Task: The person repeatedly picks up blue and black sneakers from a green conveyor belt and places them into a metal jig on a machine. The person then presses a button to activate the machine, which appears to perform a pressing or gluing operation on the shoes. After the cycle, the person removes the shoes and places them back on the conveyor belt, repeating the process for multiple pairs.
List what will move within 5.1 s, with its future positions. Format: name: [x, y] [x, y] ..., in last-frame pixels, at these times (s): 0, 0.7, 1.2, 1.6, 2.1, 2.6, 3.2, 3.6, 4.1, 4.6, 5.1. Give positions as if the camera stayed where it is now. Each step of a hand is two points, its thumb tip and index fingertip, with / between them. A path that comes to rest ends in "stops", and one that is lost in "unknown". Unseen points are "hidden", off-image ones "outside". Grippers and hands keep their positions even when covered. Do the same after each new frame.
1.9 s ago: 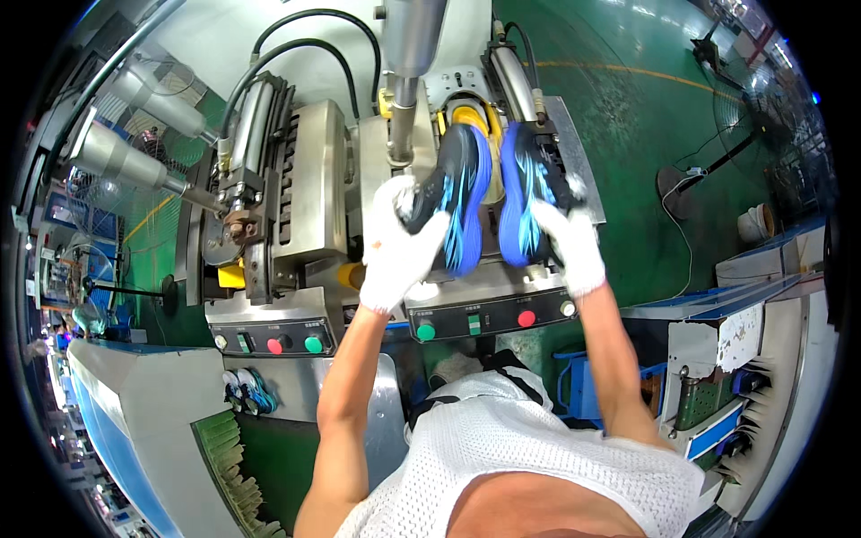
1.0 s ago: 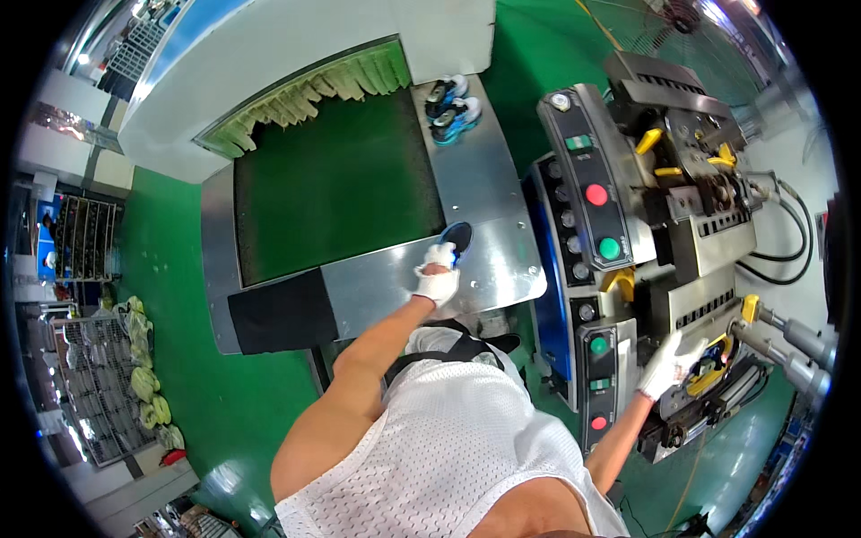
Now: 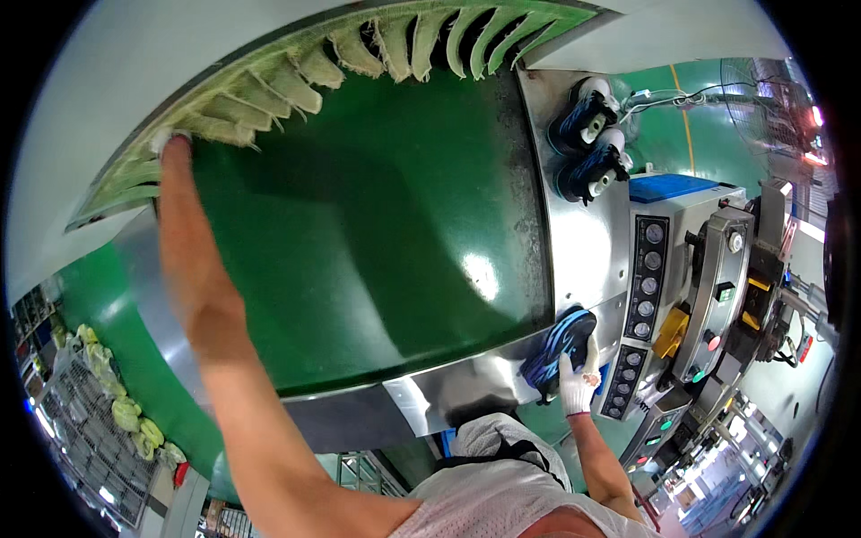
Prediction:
blue and black sneaker: hidden [248, 141] [455, 334] [696, 421] [699, 437] [713, 427] [741, 272] [734, 258] [767, 312] hidden hidden
blue and black sneaker: hidden hidden [753, 278] [753, 278] [752, 281] [757, 270] [594, 327] [505, 351] [509, 346] [529, 362] [529, 362]
left hand: [201, 107]/[191, 110] [226, 123]/[223, 112] [434, 319]/[434, 301] [658, 430]/[677, 422] [754, 295]/[765, 273] [766, 280]/[776, 255] [590, 343]/[591, 317] [502, 378]/[469, 366] [521, 363]/[493, 354] [496, 304]/[481, 278] [220, 84]/[209, 85]
right hand: [561, 363]/[590, 343] [559, 361]/[583, 341] [544, 372]/[572, 337] [657, 416]/[650, 392] [676, 450]/[680, 428] [694, 444]/[695, 422] [744, 260]/[745, 260] [732, 228]/[729, 226] [707, 325]/[731, 310] [605, 350]/[624, 330] [575, 357]/[594, 342]

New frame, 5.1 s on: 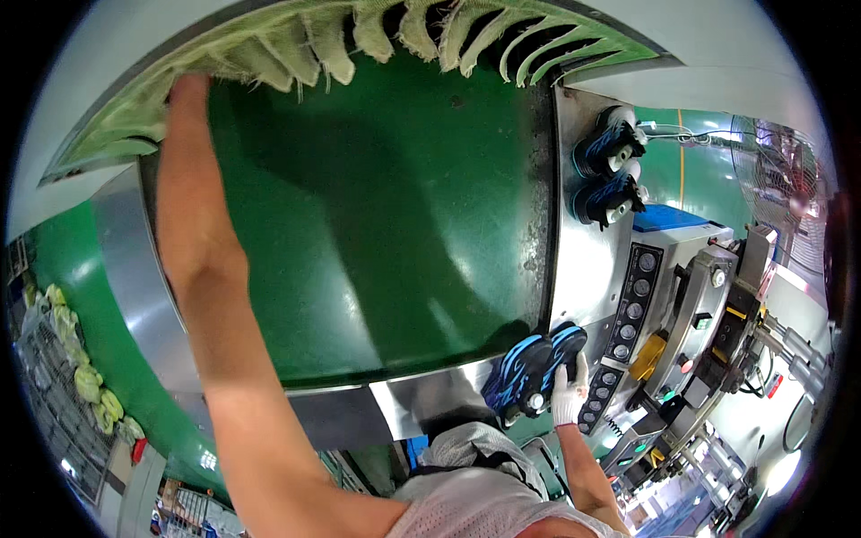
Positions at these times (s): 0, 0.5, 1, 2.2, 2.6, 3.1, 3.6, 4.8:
blue and black sneaker: hidden hidden hidden hidden hidden [675, 431] [675, 431] [595, 407]
blue and black sneaker: hidden hidden hidden [407, 316] [503, 387] [659, 475] [619, 506] [666, 408]
left hand: [217, 49]/[204, 49] [206, 65]/[199, 64] [175, 114]/[172, 106] [401, 314]/[374, 287] [485, 347]/[471, 336] [625, 481]/[631, 478] [660, 449]/[673, 432] [587, 420]/[577, 391]
right hand: [562, 369]/[580, 355] [565, 379]/[583, 362] [559, 382]/[582, 362] [540, 356]/[564, 334] [554, 397]/[574, 361] [617, 463]/[628, 455] [602, 507]/[605, 492] [665, 402]/[658, 405]

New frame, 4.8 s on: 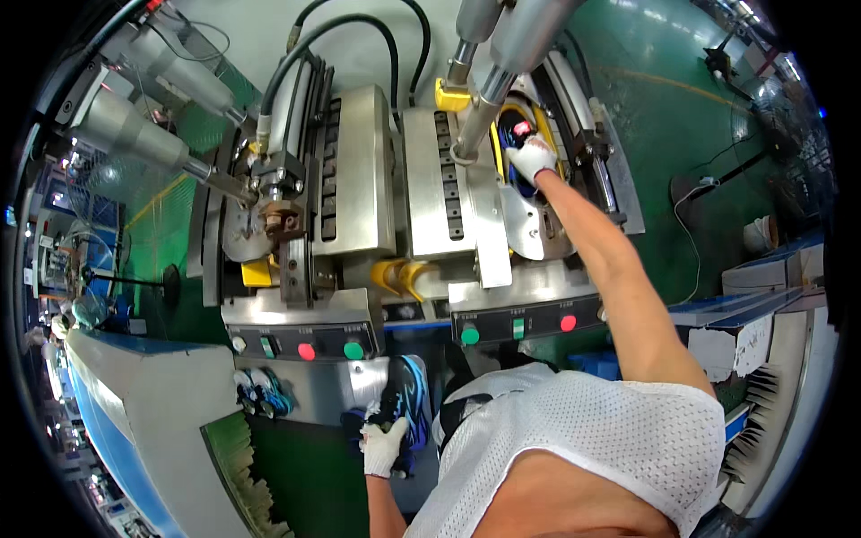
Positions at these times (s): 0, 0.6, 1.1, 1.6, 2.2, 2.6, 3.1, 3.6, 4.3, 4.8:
blue and black sneaker: [363, 428] [363, 428] [363, 428] [369, 418] [555, 408] [713, 420] [737, 411] [737, 411] hidden hidden
blue and black sneaker: [405, 403] [381, 403] [381, 415] [377, 401] [590, 425] [697, 464] [728, 448] hidden hidden hidden
blue and black sneaker: [358, 430] [358, 430] [358, 430] [358, 430] hidden hidden hidden [384, 455] stops
blue and black sneaker: [519, 145] [526, 145] [504, 193] hidden hidden hidden hidden hidden hidden hidden
left hand: [409, 420]/[387, 419] [395, 400]/[380, 415] [393, 440]/[369, 443] [396, 421]/[373, 422] [537, 432]/[525, 390] [689, 432]/[706, 397] [708, 413]/[715, 391] [353, 443]/[347, 440] [260, 449]/[250, 451] [251, 446]/[252, 448]
right hand: [511, 149]/[530, 145] [509, 149]/[525, 129] [463, 345]/[439, 313] [396, 411]/[403, 383] [583, 432]/[585, 423] [684, 471]/[676, 480] [728, 443]/[735, 447] [538, 384]/[535, 364] [381, 407]/[364, 386] [368, 420]/[351, 400]

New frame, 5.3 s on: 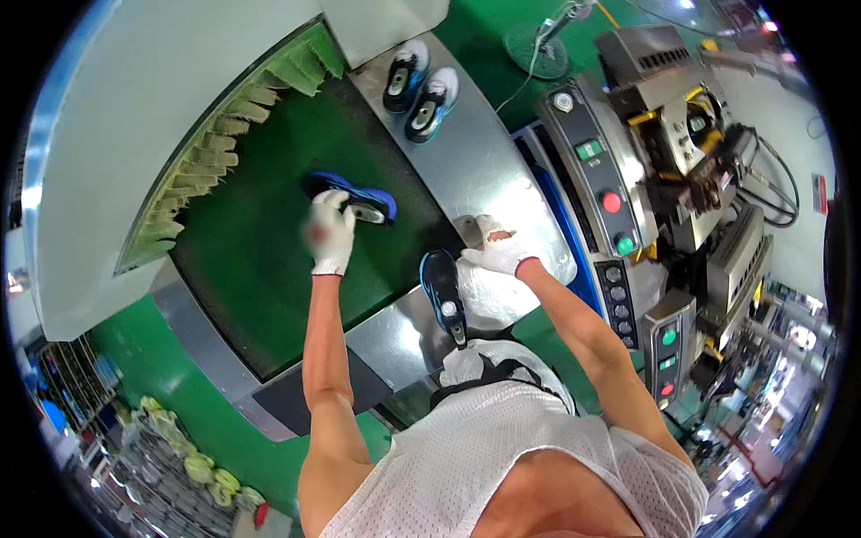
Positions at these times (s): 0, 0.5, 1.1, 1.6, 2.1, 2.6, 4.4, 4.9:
blue and black sneaker: [701, 121] [701, 121] [678, 102] [701, 127] [493, 262] [466, 272] [605, 433] [541, 530]
blue and black sneaker: [443, 293] [443, 293] [443, 293] [443, 293] [443, 293] [443, 293] [595, 397] [598, 504]
blue and black sneaker: [351, 199] [541, 262] [627, 299] [653, 228] [655, 121] [662, 104] [721, 276] [721, 276]
left hand: [352, 208]/[348, 196] [639, 283]/[664, 260] [679, 117]/[679, 89] [696, 137]/[692, 93] [489, 281]/[468, 264] [481, 288]/[450, 288] [578, 407]/[585, 362] [590, 501]/[607, 492]
right hand: [467, 255]/[482, 227] [589, 296]/[592, 263] [668, 341]/[672, 327] [721, 270]/[715, 252] [673, 108]/[674, 110] [665, 100]/[662, 102] [598, 441]/[596, 437] [543, 527]/[532, 537]

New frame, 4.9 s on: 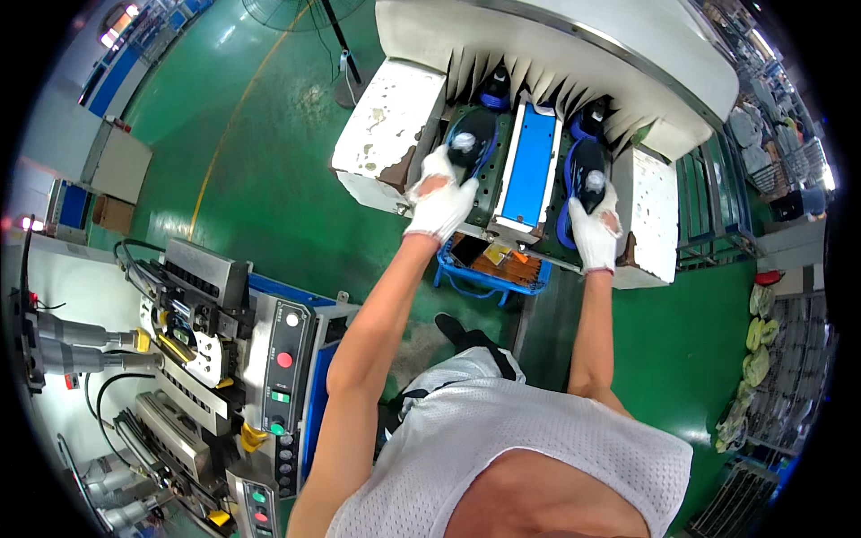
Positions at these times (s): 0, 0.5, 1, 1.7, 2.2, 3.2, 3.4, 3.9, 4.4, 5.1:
blue and black sneaker: [584, 186] hidden hidden hidden hidden [587, 134] [587, 134] [587, 134] [587, 134] hidden
blue and black sneaker: [468, 148] hidden hidden hidden hidden [478, 99] [478, 99] [478, 99] [478, 99] hidden
blue and black sneaker: hidden hidden hidden hidden hidden [168, 330] [168, 330] [184, 310] [178, 378] [346, 481]
blue and black sneaker: hidden hidden hidden hidden hidden [295, 509] [245, 464] [256, 328] [183, 322] [179, 286]
left hand: [473, 180]/[439, 148] [434, 260]/[422, 247] [423, 519]/[426, 521] outside outside outside/[265, 509] [212, 471]/[203, 444] [189, 302]/[180, 318] [188, 387]/[181, 383] [351, 474]/[361, 483]
right hand: [575, 197]/[607, 183] [442, 204]/[447, 176] [351, 386]/[337, 372] [374, 479]/[347, 476] [375, 488]/[347, 487] [289, 483]/[302, 493] [253, 449]/[254, 456] [266, 345]/[264, 324] [191, 325]/[196, 318] [179, 312]/[177, 293]

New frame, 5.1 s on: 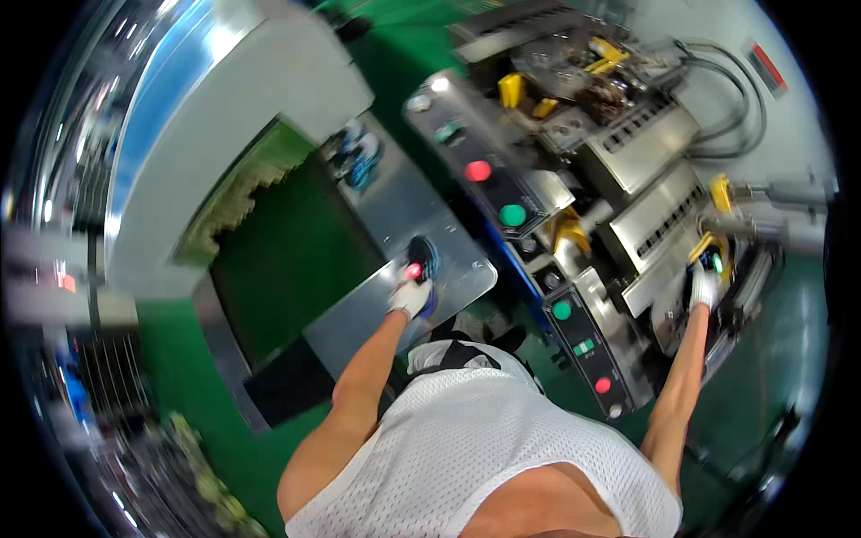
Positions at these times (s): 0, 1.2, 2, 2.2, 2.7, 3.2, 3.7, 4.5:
blue and black sneaker: hidden hidden hidden hidden [553, 83] [571, 89] [568, 72] [372, 270]
blue and black sneaker: hidden hidden [277, 226] [314, 267] [433, 281] [593, 273] [583, 251] [578, 111]
left hand: [427, 286]/[407, 275] [230, 202]/[227, 201] [274, 237]/[265, 225] [316, 273]/[304, 261] [409, 274]/[435, 236] [565, 94]/[555, 63] [558, 72]/[538, 48] [375, 293]/[356, 283]
right hand: [690, 252]/[700, 256] [442, 278]/[455, 258] [435, 278]/[452, 260] [417, 272]/[439, 255] [453, 287]/[431, 268] [605, 323]/[586, 262] [587, 283]/[581, 266] [571, 98]/[581, 103]

